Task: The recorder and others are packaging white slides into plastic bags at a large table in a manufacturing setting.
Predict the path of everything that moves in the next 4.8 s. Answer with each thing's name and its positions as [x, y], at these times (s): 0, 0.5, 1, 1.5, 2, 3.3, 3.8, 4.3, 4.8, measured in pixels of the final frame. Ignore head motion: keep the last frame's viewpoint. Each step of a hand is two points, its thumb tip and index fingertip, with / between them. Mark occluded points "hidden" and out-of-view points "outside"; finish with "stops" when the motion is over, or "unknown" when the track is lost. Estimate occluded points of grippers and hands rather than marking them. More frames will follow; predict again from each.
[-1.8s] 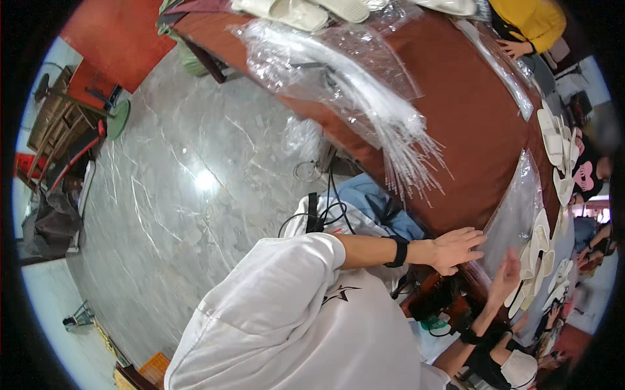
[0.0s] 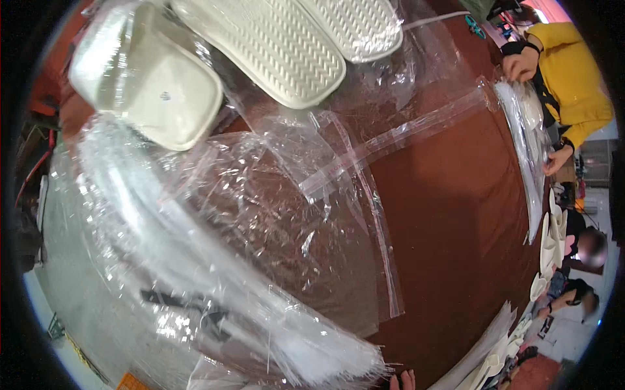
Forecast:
thin translucent plastic carrier bag: hidden hidden hidden hidden [249, 287] outside outside outside outside
left hand: [329, 231]/[336, 215] [376, 255]/[385, 242] [364, 263]/[372, 249] [302, 293]/[307, 277] [261, 291]/[259, 282] unknown

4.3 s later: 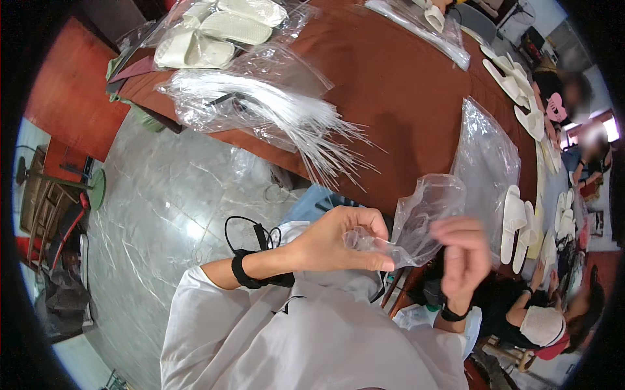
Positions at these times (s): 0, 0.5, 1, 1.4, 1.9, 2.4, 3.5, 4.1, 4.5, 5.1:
thin translucent plastic carrier bag: [422, 222] [371, 242] [372, 240] [393, 247] [342, 240] [362, 222] [389, 196] [390, 195] [397, 204] [400, 199]
clear plastic bottle: hidden hidden hidden [336, 234] [354, 231] [378, 221] [367, 240] [365, 236] [367, 240] [361, 236]
white bottle cap with orange dots: hidden hidden hidden [346, 226] [385, 235] [416, 222] [378, 230] stops
left hand: [389, 263]/[377, 250] [346, 215]/[347, 216] [342, 208]/[349, 204] [334, 246]/[351, 207] [320, 239]/[335, 217] [325, 264]/[332, 206] [354, 263]/[380, 209] [353, 258]/[370, 204] [357, 262]/[376, 209] [356, 259]/[377, 206]
right hand: [444, 239]/[444, 230] [366, 256]/[360, 248] [337, 238]/[341, 228] [348, 253]/[359, 242] [367, 247]/[393, 223] [389, 234]/[425, 210] [371, 258]/[387, 196] [353, 265]/[395, 192] [350, 276]/[399, 196] [347, 274]/[392, 199]

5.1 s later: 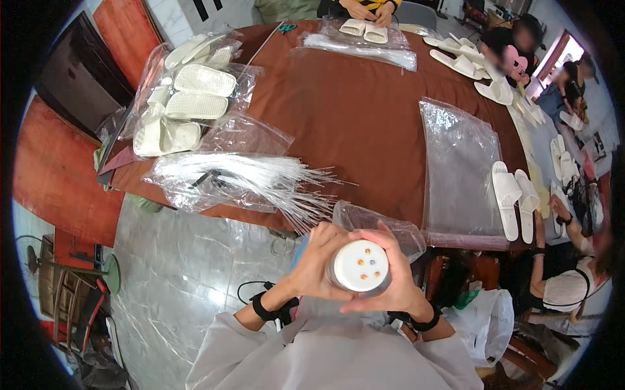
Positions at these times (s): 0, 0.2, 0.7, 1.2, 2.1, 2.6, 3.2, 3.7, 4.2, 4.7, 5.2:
thin translucent plastic carrier bag: [379, 226] [379, 224] [370, 223] [361, 220] [367, 224] [421, 381] hidden hidden hidden outside [357, 225]
clear plastic bottle: [350, 271] [355, 272] [359, 278] [350, 268] [353, 282] [367, 384] hidden hidden hidden outside [349, 264]
white bottle cap with orange dots: [361, 265] [370, 266] [374, 268] [368, 262] [417, 256] hidden hidden hidden hidden hidden [401, 241]
left hand: [355, 291]/[358, 239] [357, 295]/[365, 242] [352, 309]/[378, 257] [354, 297]/[368, 245] [349, 308]/[367, 252] [392, 386]/[420, 298] unknown
right hand: [346, 307]/[365, 232] [351, 302]/[362, 236] [370, 316]/[368, 232] [364, 304]/[387, 223] [428, 287]/[413, 230] [386, 263]/[389, 233] [377, 250]/[380, 226] [371, 243]/[376, 218] [370, 242]/[374, 218] [374, 248]/[378, 224] [396, 260]/[400, 213]

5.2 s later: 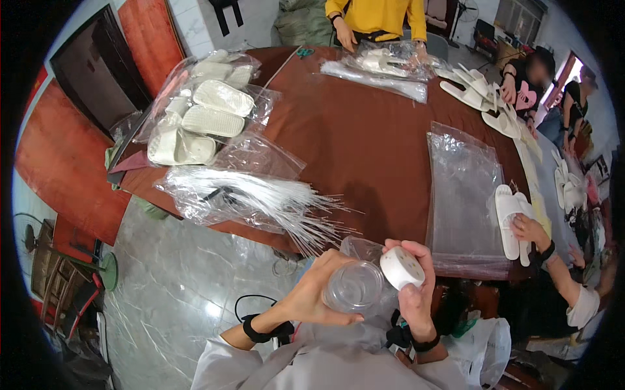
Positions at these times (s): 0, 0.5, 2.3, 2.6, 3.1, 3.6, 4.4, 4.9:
thin translucent plastic carrier bag: [361, 252] [374, 253] [375, 253] [375, 252] [363, 255] [376, 257] [374, 256] [360, 274]
clear plastic bottle: [352, 288] [356, 292] [354, 285] [355, 285] [343, 286] [350, 285] [361, 287] [407, 290]
white bottle cap with orange dots: [402, 268] [375, 282] [376, 284] [375, 286] [363, 287] [372, 286] [382, 292] [440, 305]
left hand: [356, 318]/[362, 265] [357, 319]/[371, 272] [351, 303]/[360, 263] [349, 305]/[360, 264] [340, 304]/[351, 263] [341, 305]/[354, 263] [357, 309]/[364, 257] [336, 290]/[331, 266]
right hand: [397, 285]/[403, 242] [366, 316]/[376, 254] [371, 304]/[393, 251] [366, 309]/[390, 253] [361, 309]/[385, 260] [361, 309]/[380, 262] [365, 309]/[389, 266] [415, 316]/[452, 279]

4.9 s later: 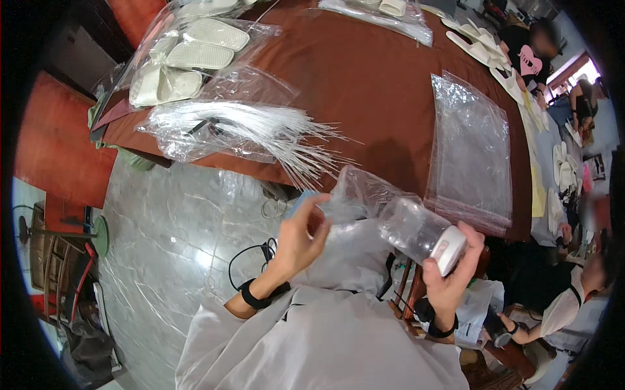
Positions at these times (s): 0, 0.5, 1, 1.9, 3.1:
thin translucent plastic carrier bag: [359, 210] [347, 224] [358, 221] [316, 235] [233, 226]
clear plastic bottle: [414, 230] [364, 236] [354, 242] [309, 246] [239, 206]
white bottle cap with orange dots: [448, 251] [375, 237] [362, 239] hidden hidden
left hand: [333, 228]/[328, 200] [318, 225]/[327, 219] [318, 241]/[330, 235] [283, 223]/[294, 221] [233, 224]/[233, 221]
right hand: [422, 260]/[462, 223] [352, 253]/[382, 209] [352, 244]/[358, 211] [362, 252]/[394, 188] [284, 219]/[269, 204]

